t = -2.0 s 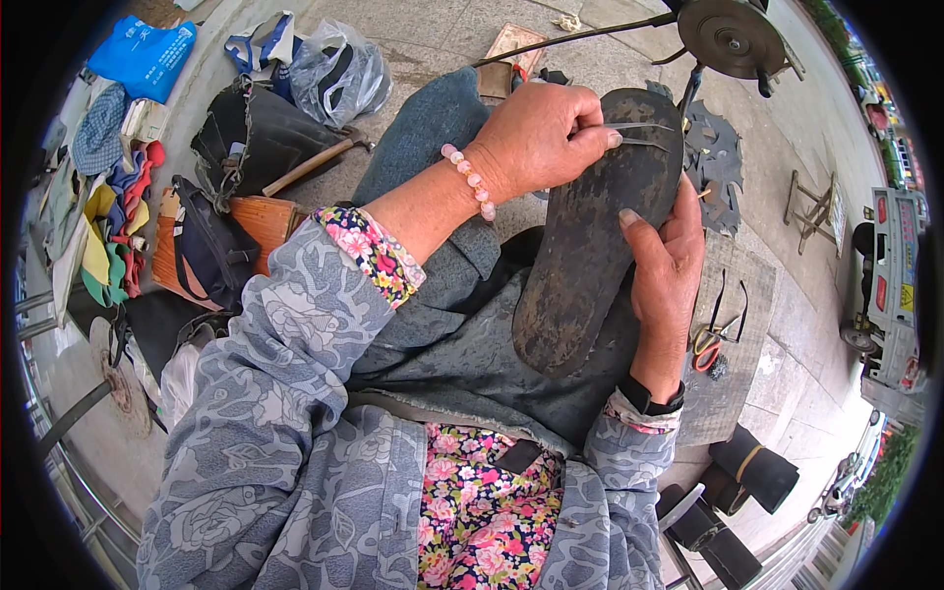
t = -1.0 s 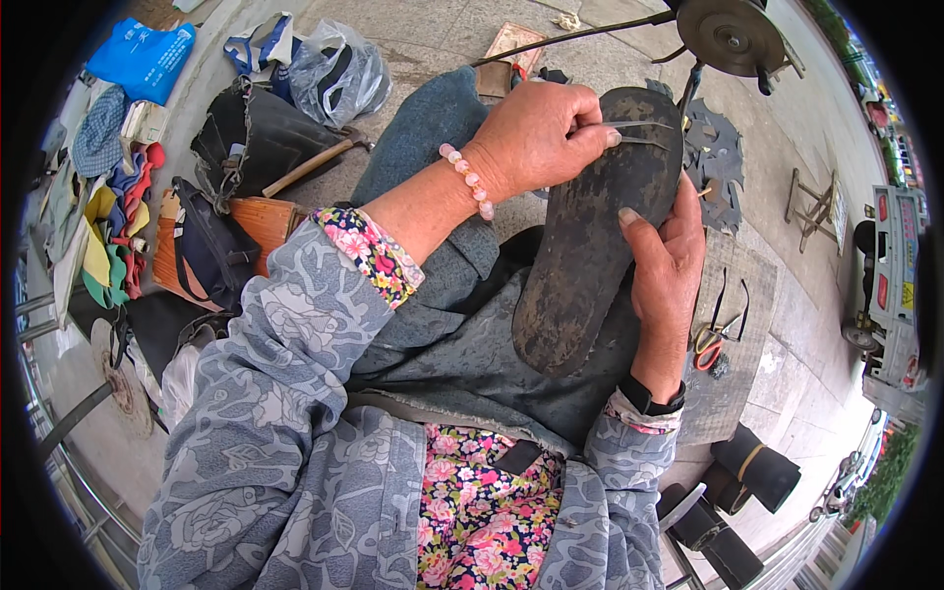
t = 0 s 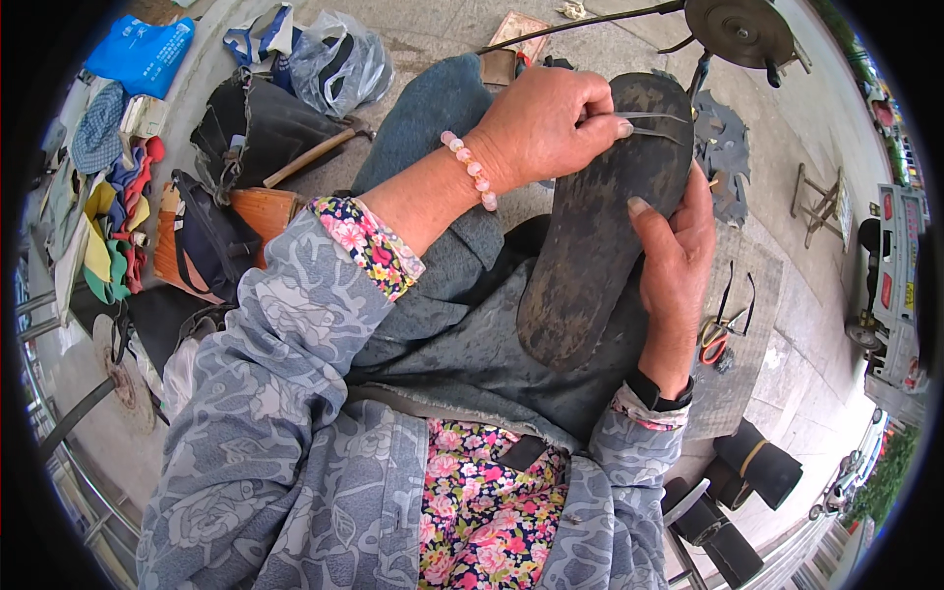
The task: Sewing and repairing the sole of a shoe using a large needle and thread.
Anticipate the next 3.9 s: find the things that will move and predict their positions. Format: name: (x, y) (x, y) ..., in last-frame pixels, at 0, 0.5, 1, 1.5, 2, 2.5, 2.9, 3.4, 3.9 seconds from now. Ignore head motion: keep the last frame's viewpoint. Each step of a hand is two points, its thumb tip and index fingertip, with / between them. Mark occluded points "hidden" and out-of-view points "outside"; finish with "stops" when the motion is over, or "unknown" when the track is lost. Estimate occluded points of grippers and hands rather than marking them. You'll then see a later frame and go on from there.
black shoe with worn sole: (605, 218) (602, 220) (598, 224) (613, 225) (620, 219) (624, 239) (595, 224) (600, 227) (604, 223)
curved metal tweezers: (634, 122) (635, 133) (638, 142) (636, 141) (632, 131) (653, 168) (618, 132) stops
left hand: (621, 128)/(593, 128) (623, 138)/(598, 135) (624, 146)/(597, 140) (624, 149)/(598, 143) (626, 144)/(597, 135) (645, 173)/(617, 160) (605, 134)/(579, 128) (605, 137)/(580, 129) (614, 145)/(584, 136)
right hand: (641, 204)/(662, 143) (638, 205)/(659, 147) (637, 211)/(660, 152) (653, 219)/(677, 163) (650, 206)/(676, 162) (657, 229)/(686, 171) (629, 210)/(653, 153) stops

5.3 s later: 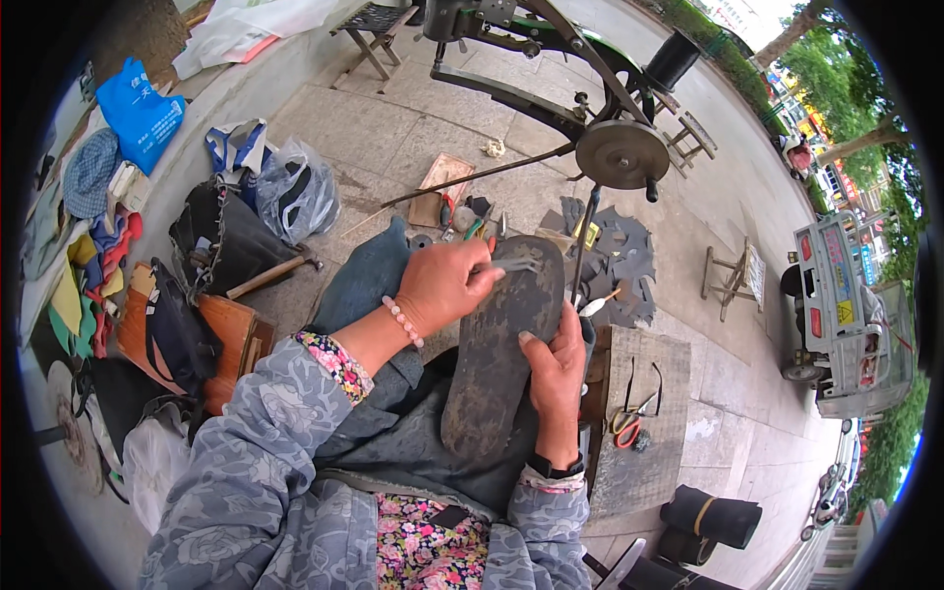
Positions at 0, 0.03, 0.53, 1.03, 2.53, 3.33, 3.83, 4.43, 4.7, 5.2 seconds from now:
curved metal tweezers: (504, 265) (508, 276) (514, 283) (511, 275) stops

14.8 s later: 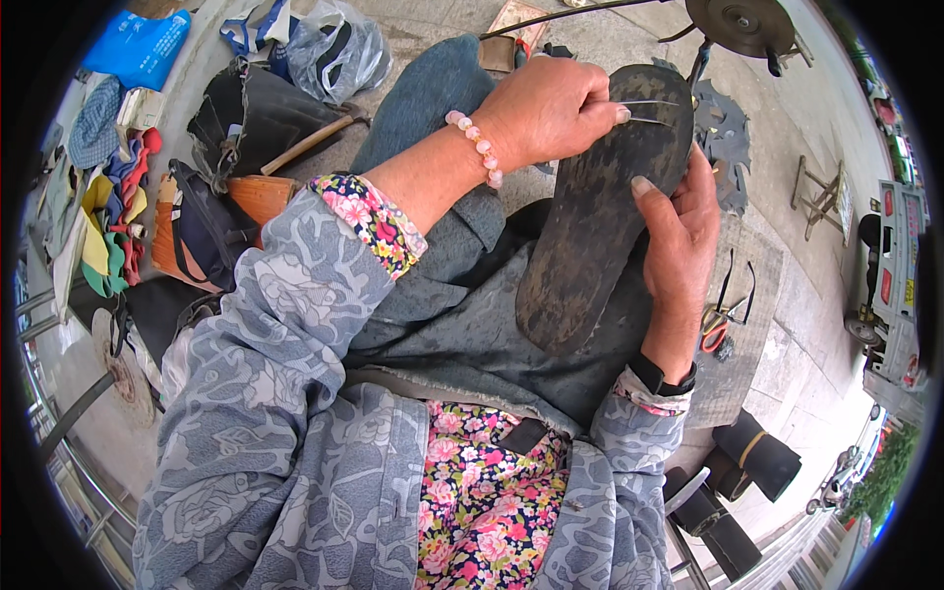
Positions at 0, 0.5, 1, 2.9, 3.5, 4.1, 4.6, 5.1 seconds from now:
left hand: (619, 113)/(580, 114) (624, 115)/(585, 114) (622, 115)/(585, 116) (624, 115)/(585, 115) (626, 118)/(588, 118) (622, 121)/(588, 118) (612, 132)/(578, 131) (604, 130)/(578, 122)
right hand: (642, 183)/(665, 130) (641, 181)/(663, 129) (640, 182)/(663, 129) (642, 183)/(665, 131) (644, 186)/(667, 134) (639, 187)/(663, 130) (628, 193)/(652, 136) (626, 186)/(640, 133)

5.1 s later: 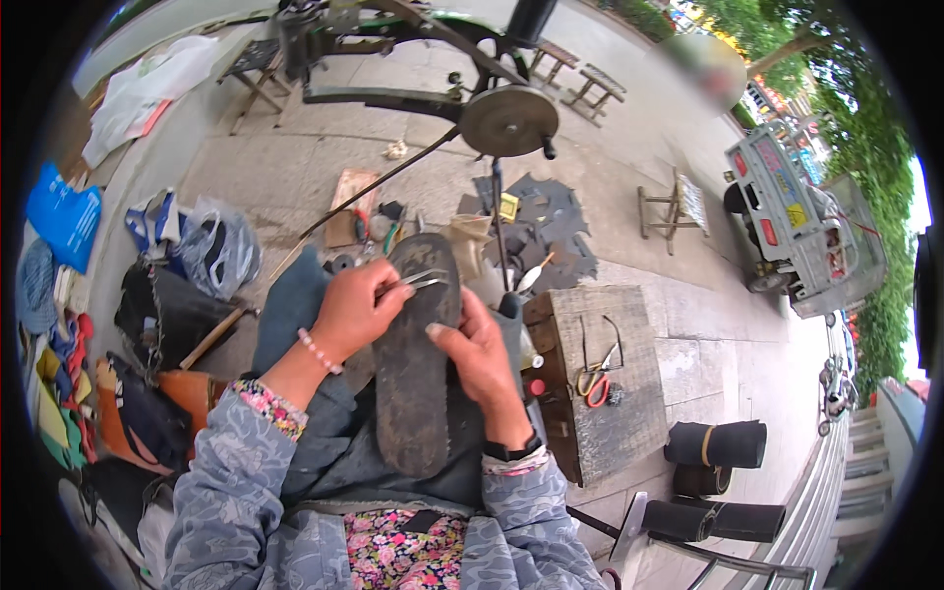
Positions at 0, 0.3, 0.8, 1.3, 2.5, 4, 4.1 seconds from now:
black shoe with worn sole: (416, 354) (411, 359) (420, 359) (421, 360) (436, 368) stops
curved metal tweezers: (415, 282) (404, 273) (397, 278) (398, 287) (415, 287) (419, 300) (416, 290)
left hand: (406, 293)/(388, 294) (399, 286)/(388, 287) (388, 281)/(375, 281) (391, 296)/(380, 292) (405, 291)/(387, 288) (409, 302)/(392, 298) (409, 300)/(391, 296)
right hand: (429, 330)/(433, 283) (430, 328)/(420, 299) (437, 319)/(426, 292) (440, 320)/(429, 294) (439, 345)/(442, 290) stops

